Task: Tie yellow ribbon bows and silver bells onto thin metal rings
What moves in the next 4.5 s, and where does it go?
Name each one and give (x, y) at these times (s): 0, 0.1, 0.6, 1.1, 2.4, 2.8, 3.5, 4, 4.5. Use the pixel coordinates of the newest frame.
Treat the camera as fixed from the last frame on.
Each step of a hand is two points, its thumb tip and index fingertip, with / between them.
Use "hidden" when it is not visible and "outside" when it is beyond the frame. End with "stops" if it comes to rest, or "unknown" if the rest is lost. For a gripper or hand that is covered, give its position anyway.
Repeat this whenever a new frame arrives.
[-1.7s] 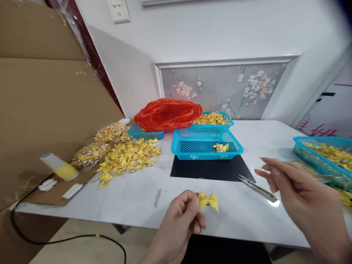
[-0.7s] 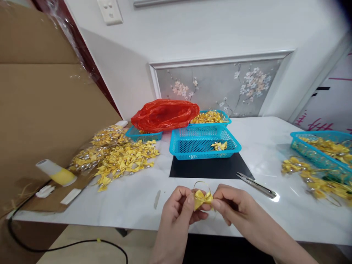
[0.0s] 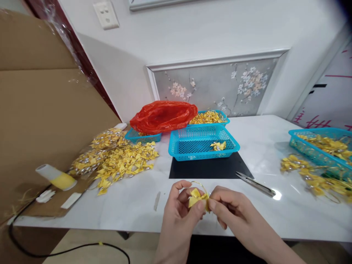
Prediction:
yellow ribbon bow with silver bell on metal ring: (199, 198) (199, 196) (199, 190) (205, 193) (209, 196) (211, 196) stops
metal thread snips: (257, 185) (257, 185) (257, 185) (257, 185) (248, 176) (243, 184) (227, 205) (225, 202) (223, 201)
left hand: (205, 197)/(193, 188) (205, 194)/(194, 188) (200, 188)/(191, 182) (205, 190)/(202, 190) (203, 193)/(206, 205) (211, 202)/(214, 190) (212, 203)/(213, 188) (212, 196)/(212, 188) (213, 195)/(212, 188)
right hand: (208, 198)/(215, 221) (206, 199)/(210, 221) (212, 189)/(222, 210) (224, 186)/(223, 203) (256, 182)/(254, 187) unknown

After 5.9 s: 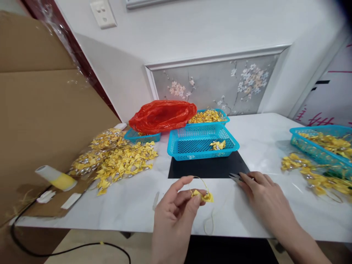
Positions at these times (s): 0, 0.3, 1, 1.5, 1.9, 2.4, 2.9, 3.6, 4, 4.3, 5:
yellow ribbon bow with silver bell on metal ring: (203, 196) (211, 198) (212, 202) (211, 199) (207, 204) (210, 205) (208, 207) (219, 227) stops
metal thread snips: (237, 178) (239, 179) (254, 183) (254, 183) (254, 183) (254, 183) (241, 178) (226, 212) (227, 211) (227, 213) (233, 205)
left hand: (200, 191)/(194, 179) (204, 192)/(192, 174) (203, 199)/(206, 203) (202, 202)/(205, 204) (210, 206)/(212, 201) (209, 207)/(210, 203) (212, 208)/(205, 200) (224, 230)/(214, 216) (226, 228)/(216, 217) (225, 227)/(216, 216) (226, 230)/(215, 215)
right hand: (240, 179)/(238, 176) (236, 185)/(229, 181) (221, 197)/(219, 213) (225, 218)/(208, 218) (231, 199)/(213, 207) (231, 193)/(229, 200) (246, 178)/(244, 182) (233, 211)/(220, 211) (235, 212)/(223, 213) (234, 211)/(222, 212) (236, 208)/(224, 206)

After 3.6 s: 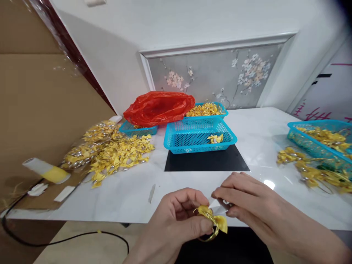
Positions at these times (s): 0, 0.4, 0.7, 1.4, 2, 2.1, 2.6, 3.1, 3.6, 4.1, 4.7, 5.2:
yellow ribbon bow with silver bell on metal ring: (213, 220) (213, 219) (213, 219) (212, 220) (213, 220) (210, 216) (203, 199) (215, 193) (211, 215) (202, 207) (202, 212) (191, 213)
metal thread snips: (220, 205) (221, 204) (222, 206) (228, 198) (238, 193) (249, 172) (256, 174) stops
left hand: (218, 223)/(209, 209) (220, 221)/(210, 210) (219, 220)/(210, 209) (220, 223)/(209, 209) (221, 222)/(210, 211) (217, 217)/(206, 208) (208, 199)/(201, 186) (194, 193)/(200, 189) (194, 204)/(211, 208) (187, 201)/(189, 193) (195, 199)/(190, 196) (187, 202)/(186, 201)
right hand: (227, 204)/(214, 204) (229, 204)/(218, 206) (228, 204)/(217, 205) (231, 201)/(218, 199) (237, 191)/(224, 190) (247, 176)/(233, 166) (239, 188)/(231, 176) (215, 188)/(220, 198) (207, 213)/(209, 216) (212, 203)/(207, 217) (205, 195)/(207, 216) (196, 187)/(199, 209)

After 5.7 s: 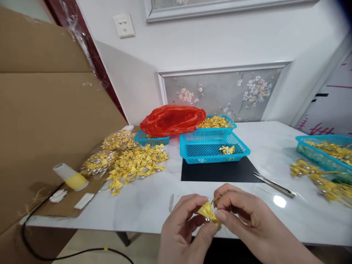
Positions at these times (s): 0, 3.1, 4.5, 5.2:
left hand: (218, 221)/(210, 203) (204, 181)/(205, 177) (120, 186)/(118, 179) (220, 178)/(220, 188)
right hand: (215, 209)/(221, 223) (243, 155)/(245, 157) unknown

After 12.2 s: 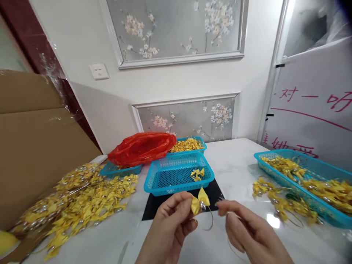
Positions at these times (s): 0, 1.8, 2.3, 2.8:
thin metal ring: (205, 219) (204, 232) (203, 235) (203, 236)
yellow ribbon bow with silver bell: (200, 203) (188, 244) (186, 243) (190, 240)
left hand: (192, 197)/(193, 199) (185, 226)/(182, 247) unknown

